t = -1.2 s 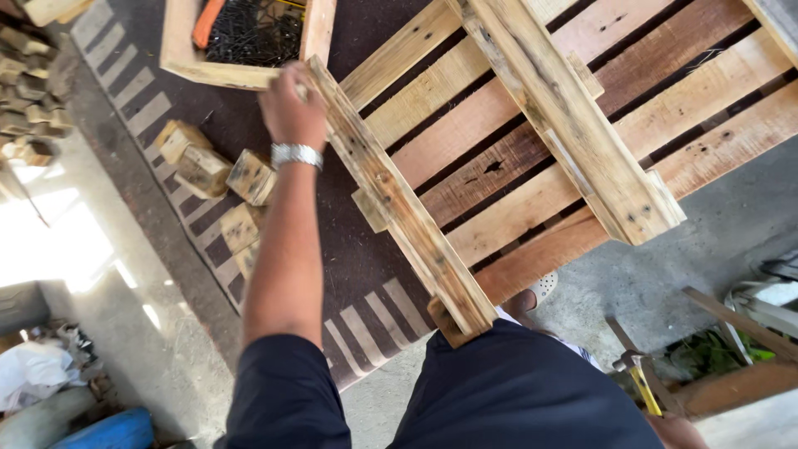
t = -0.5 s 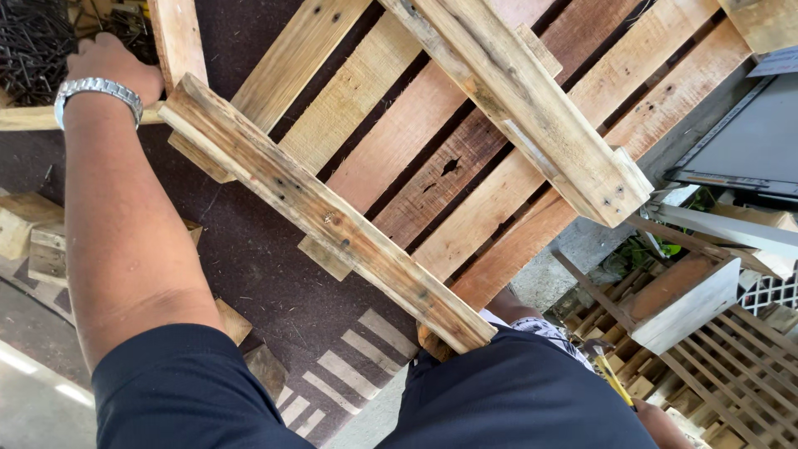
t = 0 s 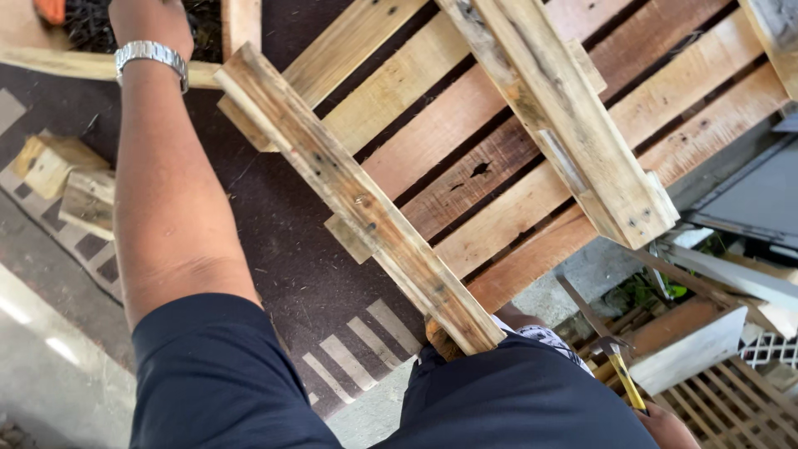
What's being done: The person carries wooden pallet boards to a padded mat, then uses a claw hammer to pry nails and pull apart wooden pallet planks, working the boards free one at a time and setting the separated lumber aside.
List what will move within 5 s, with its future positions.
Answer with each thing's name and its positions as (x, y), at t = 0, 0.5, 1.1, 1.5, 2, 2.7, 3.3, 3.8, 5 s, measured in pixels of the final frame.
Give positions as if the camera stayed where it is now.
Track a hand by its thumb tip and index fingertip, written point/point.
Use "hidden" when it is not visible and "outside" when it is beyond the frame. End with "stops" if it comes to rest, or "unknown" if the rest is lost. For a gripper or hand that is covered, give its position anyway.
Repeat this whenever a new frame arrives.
claw hammer with yellow and black handle: (626, 378) (631, 366) (624, 387) (613, 395) (631, 342) (704, 279) (716, 272) (772, 252) outside
small bunch of nails: (221, 65) hidden hidden hidden hidden (613, 242) (628, 195) (642, 194) hidden
left hand: outside (126, 17)/(128, 13) (236, 30)/(240, 31) (267, 23)/(270, 28) (485, 69)/(489, 82) (615, 227)/(624, 228) (637, 199)/(634, 196) (647, 192)/(649, 188) (602, 145)/(544, 134)
right hand: (618, 408)/(621, 403) (621, 382)/(629, 380) (625, 413)/(627, 420) (612, 416)/(618, 417) (624, 367)/(624, 374) (702, 309)/(705, 314) (716, 304)/(720, 305) (786, 288)/(784, 266) outside

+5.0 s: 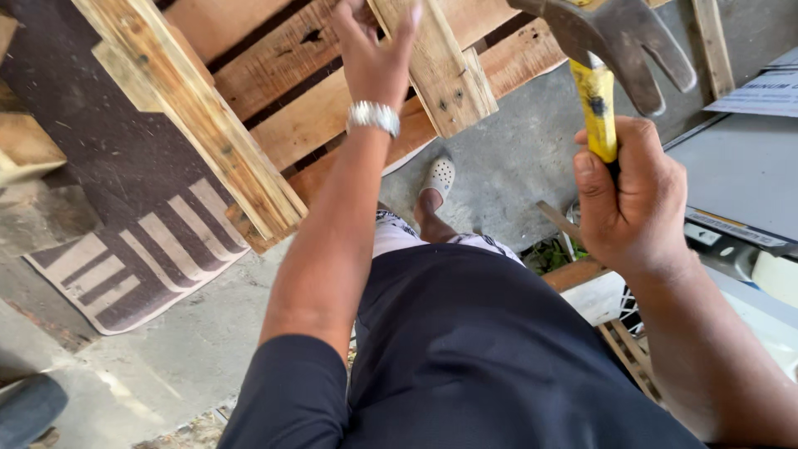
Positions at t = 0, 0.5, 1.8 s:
claw hammer with yellow and black handle: (597, 110) (724, 131) (641, 61)
left hand: (420, 15)/(374, 2) outside/(415, 12) outside
right hand: (587, 155)/(593, 143) (646, 165)/(645, 148) (628, 127)/(624, 141)

